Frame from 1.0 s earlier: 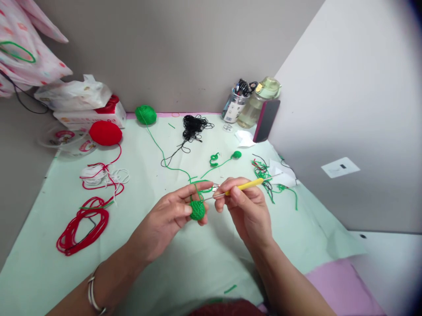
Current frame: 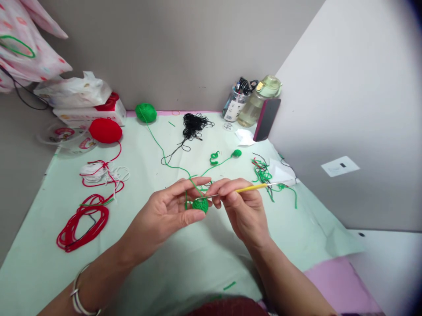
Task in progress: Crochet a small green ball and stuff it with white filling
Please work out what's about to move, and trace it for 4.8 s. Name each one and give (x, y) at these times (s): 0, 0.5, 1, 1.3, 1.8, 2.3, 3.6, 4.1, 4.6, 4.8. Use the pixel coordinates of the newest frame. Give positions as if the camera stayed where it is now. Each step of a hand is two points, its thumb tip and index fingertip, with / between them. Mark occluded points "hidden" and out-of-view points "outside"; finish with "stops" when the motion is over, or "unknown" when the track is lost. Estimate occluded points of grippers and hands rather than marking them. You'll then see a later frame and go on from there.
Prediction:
small green crocheted ball: (200, 205) (197, 206) (206, 204) (199, 206) (203, 200) (201, 201) (198, 206) (194, 205) (209, 212) (204, 212)
yellow-handled crochet hook: (248, 189) (249, 188) (230, 255) (268, 228) (233, 238) (259, 206) (248, 185) (244, 244) (243, 265) (259, 253)
left hand: (207, 209)/(209, 181) (209, 212)/(211, 187) (207, 201)/(206, 179) (206, 202)/(206, 177) (208, 202)/(199, 173) (201, 196)/(201, 172) (210, 209)/(206, 180) (206, 203)/(197, 174) (212, 212)/(209, 178) (211, 215)/(211, 178)
right hand: (228, 191)/(222, 194) (229, 195)/(220, 202) (210, 214)/(200, 214) (229, 215)/(217, 206) (213, 206)/(202, 202) (228, 198)/(221, 194) (230, 191)/(221, 194) (209, 215)/(197, 217) (214, 222)/(201, 226) (222, 223)/(216, 215)

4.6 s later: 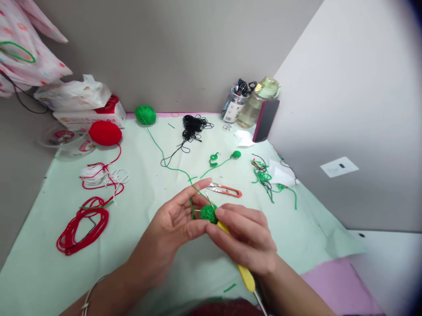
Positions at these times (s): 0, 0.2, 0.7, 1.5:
small green crocheted ball: (208, 214) (203, 215) (193, 205) (194, 203)
yellow-handled crochet hook: (242, 268) (258, 256) (253, 190) (257, 203)
left hand: (211, 215)/(209, 180) (210, 218)/(210, 180) (202, 209)/(202, 176) (193, 199)/(203, 178)
right hand: (213, 224)/(201, 228) (221, 226)/(215, 218) (234, 191)/(225, 194) (231, 198)/(222, 195)

